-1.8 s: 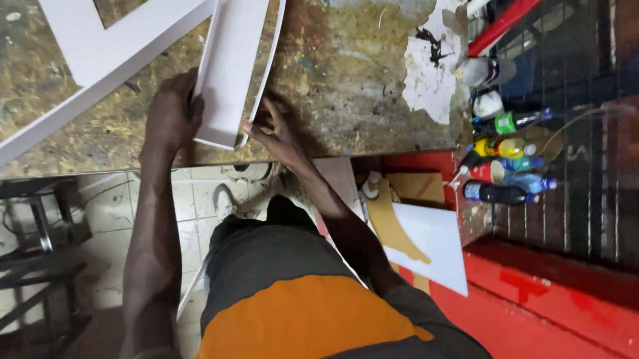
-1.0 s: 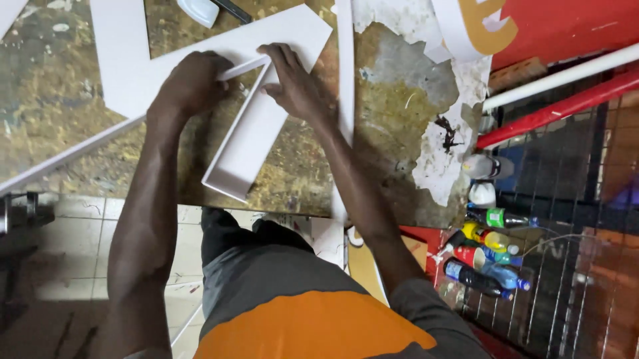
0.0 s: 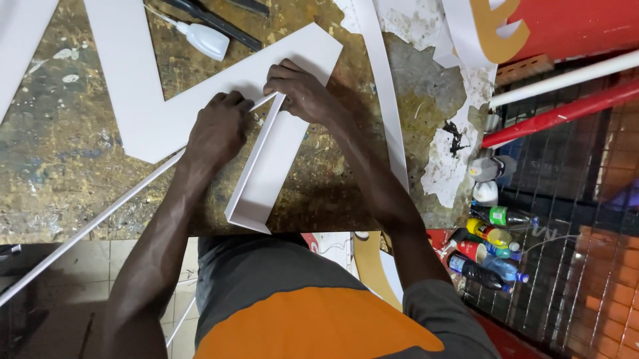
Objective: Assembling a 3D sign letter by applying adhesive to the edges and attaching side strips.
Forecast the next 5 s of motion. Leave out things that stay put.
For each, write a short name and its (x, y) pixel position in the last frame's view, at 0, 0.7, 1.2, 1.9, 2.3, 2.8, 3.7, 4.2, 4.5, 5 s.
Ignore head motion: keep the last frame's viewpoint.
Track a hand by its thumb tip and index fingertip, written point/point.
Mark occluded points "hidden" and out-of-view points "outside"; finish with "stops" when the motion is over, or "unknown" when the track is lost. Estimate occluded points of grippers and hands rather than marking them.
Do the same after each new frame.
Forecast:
large white letter M: (190, 108) (180, 104) (151, 107) (159, 112) (196, 107) (245, 130) (232, 141) (217, 136) (276, 140) (261, 115)
curved white side strip: (385, 90) (385, 90) (385, 90) (385, 90) (385, 90) (363, 149) (355, 139) (343, 144) (327, 143) (316, 113)
long folded white side strip: (170, 162) (154, 145) (145, 161) (145, 150) (122, 150) (130, 119) (130, 119) (130, 119) (213, 101) (94, 80)
small white glue bottle: (207, 41) (207, 41) (207, 41) (291, 76) (409, 156) (354, 157) (311, 177) (303, 176) (302, 159) (295, 132)
left hand: (248, 119)/(252, 107) (234, 123)/(229, 115) (236, 123)/(229, 113) (238, 123)/(233, 114) (241, 123)/(235, 108) (352, 242)/(348, 201) (285, 225)/(282, 214) (231, 232)/(207, 231) (246, 196)/(239, 196) (242, 183)/(230, 165)
right hand: (285, 102)/(268, 98) (275, 107)/(268, 94) (257, 105)/(239, 72) (275, 80)/(280, 54) (396, 149)/(413, 144) (343, 166)/(354, 146) (301, 179)/(302, 173) (290, 179)/(292, 173) (288, 162)/(290, 152) (282, 145)/(285, 127)

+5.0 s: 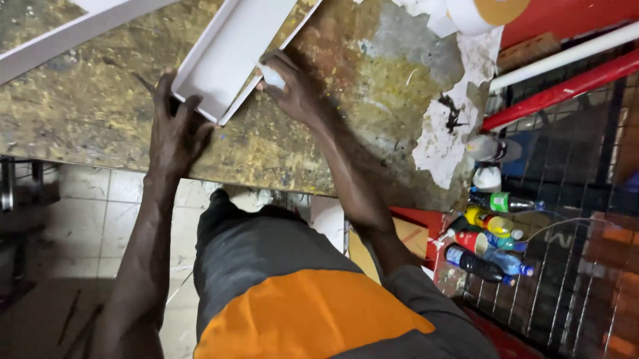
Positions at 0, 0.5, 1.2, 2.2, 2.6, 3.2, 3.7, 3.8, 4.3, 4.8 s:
large white letter M: (232, 45) (222, 55) (221, 54) (216, 66) (215, 71) (210, 72) (210, 75) stops
curved white side strip: (288, 42) (278, 44) (273, 55) (267, 60) (258, 59) (255, 55) (259, 54) (260, 54) (268, 56) (265, 61)
long folded white side strip: (85, 28) (69, 47) (195, 52) (187, 61) (208, 98) (200, 93) stops
small white glue bottle: (272, 76) (263, 74) (249, 93) (246, 95) (245, 92) (241, 88) (243, 88) (244, 89) (256, 95) (246, 100)
left hand: (213, 126)/(199, 99) (208, 115)/(195, 87) (210, 107)/(199, 84) (221, 116)/(200, 84) (220, 112)/(198, 83) (212, 109)/(182, 80) (219, 111)/(184, 80) (216, 106)/(185, 82) (217, 109)/(185, 80) (225, 112)/(189, 86)
right hand: (257, 89)/(261, 68) (248, 80)/(253, 59) (236, 92)/(234, 84) (241, 91)/(235, 85) (242, 87)/(232, 84) (243, 85)/(227, 81) (250, 82)/(230, 79) (250, 82)/(231, 80) (241, 91)/(234, 72) (234, 101)/(224, 84)

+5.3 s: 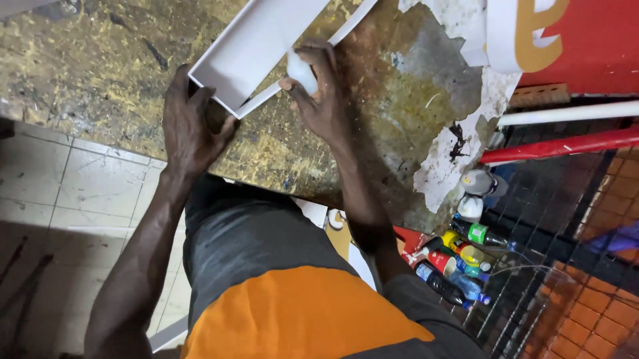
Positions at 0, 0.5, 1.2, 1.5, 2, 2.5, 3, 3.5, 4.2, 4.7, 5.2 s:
large white letter M: (255, 45) (259, 42) (259, 41) (258, 41) (261, 37) (257, 42) (256, 47) (300, 76) (299, 54) (287, 77) (281, 86)
curved white side strip: (339, 35) (333, 22) (333, 22) (333, 22) (333, 22) (333, 22) (333, 22) (343, 86) (331, 83) (324, 95) (318, 99)
long folded white side strip: (222, 42) (231, 41) (231, 41) (229, 43) (231, 40) (229, 40) (218, 44) (265, 71) (153, 60) stops
small white glue bottle: (301, 72) (299, 70) (265, 81) (264, 87) (272, 80) (308, 64) (386, 93) stops
left hand: (233, 115)/(211, 85) (235, 116)/(212, 86) (234, 109)/(214, 86) (232, 108)/(212, 85) (232, 108)/(213, 86) (232, 108)/(213, 85) (236, 114)/(212, 86) (299, 130)/(275, 106) (291, 109)/(314, 101) (283, 124)/(291, 124) (277, 127)/(275, 122)
right hand: (285, 79)/(295, 52) (283, 76)/(293, 59) (249, 85)/(257, 76) (252, 95)/(259, 83) (258, 88)/(266, 78) (289, 63)/(299, 55) (375, 89)/(394, 85) (309, 115)/(332, 87) (309, 105)/(322, 84) (304, 94)/(337, 73) (309, 93)/(320, 74)

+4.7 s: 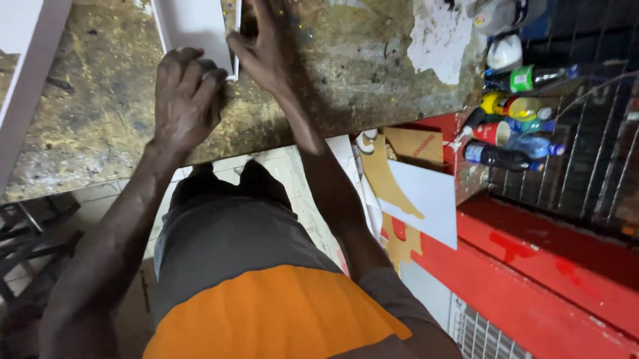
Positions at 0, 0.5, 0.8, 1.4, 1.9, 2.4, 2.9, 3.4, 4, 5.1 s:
large white letter M: (192, 25) (199, 40) (197, 39) (198, 41) (197, 36) (198, 36) (195, 27) (188, 1) outside (180, 0)
curved white side strip: (238, 20) (239, 29) (233, 25) (231, 27) (233, 21) (235, 19) (233, 12) outside outside outside
left hand: (220, 80)/(224, 74) (226, 87)/(222, 82) (224, 89)/(221, 88) (223, 86)/(220, 85) (235, 85)/(222, 79) (235, 83)/(224, 79) (239, 82)/(224, 72) (235, 84)/(221, 78) (228, 79)/(234, 55) (229, 78)/(230, 53)
right hand: (228, 33)/outside (234, 29)/outside (225, 26)/outside (229, 25)/outside (232, 23)/outside (237, 20)/outside (235, 21)/outside (247, 45)/(248, 14) (256, 84)/(241, 57) (258, 72)/(250, 40)

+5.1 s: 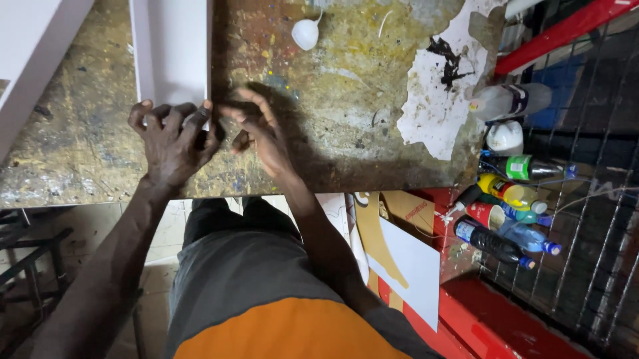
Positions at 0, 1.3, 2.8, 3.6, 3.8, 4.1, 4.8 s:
large white letter M: (172, 52) (185, 35) (183, 9) (182, 27) (172, 27) (173, 32) outside
curved white side strip: (210, 50) (203, 18) outside (214, 19) (208, 22) (210, 27) outside
small white glue bottle: (305, 34) (207, 22) (190, 26) (332, 23) (324, 19) stops
left hand: (210, 124)/(212, 103) (222, 138)/(222, 113) (206, 127)/(215, 115) (218, 130)/(213, 106) (207, 127)/(212, 107) (207, 127)/(210, 102) (226, 129)/(222, 119)
right hand: (239, 123)/(239, 92) (204, 44)/(220, 27) (185, 52)/(195, 34) (323, 43)/(353, 16) (303, 67)/(316, 62) (225, 99)/(226, 71) (96, 50)/(73, 30)

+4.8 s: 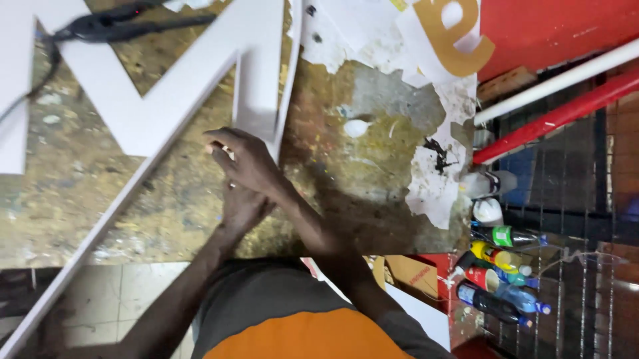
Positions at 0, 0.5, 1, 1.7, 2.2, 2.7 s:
large white letter M: (150, 105) (154, 103) (137, 88) (126, 86) stops
curved white side strip: (293, 65) (305, 64) (290, 41) (290, 41) (290, 41) (289, 66)
long folded white side strip: (150, 165) (167, 155) (148, 143) (162, 128) (148, 147) (139, 159)
black corded heating tongs: (125, 25) (125, 25) (125, 25) (148, 26) hidden hidden
left hand: (268, 200)/(266, 192) (282, 194)/(285, 187) (257, 179)/(259, 174) (144, 65)/(121, 30) outside (224, 129)/(227, 118)
right hand: (212, 148)/(202, 136) (165, 125)/(162, 111) (220, 120)/(213, 103) (166, 90)/(156, 75) (152, 98)/(148, 89) (266, 109)/(263, 100)

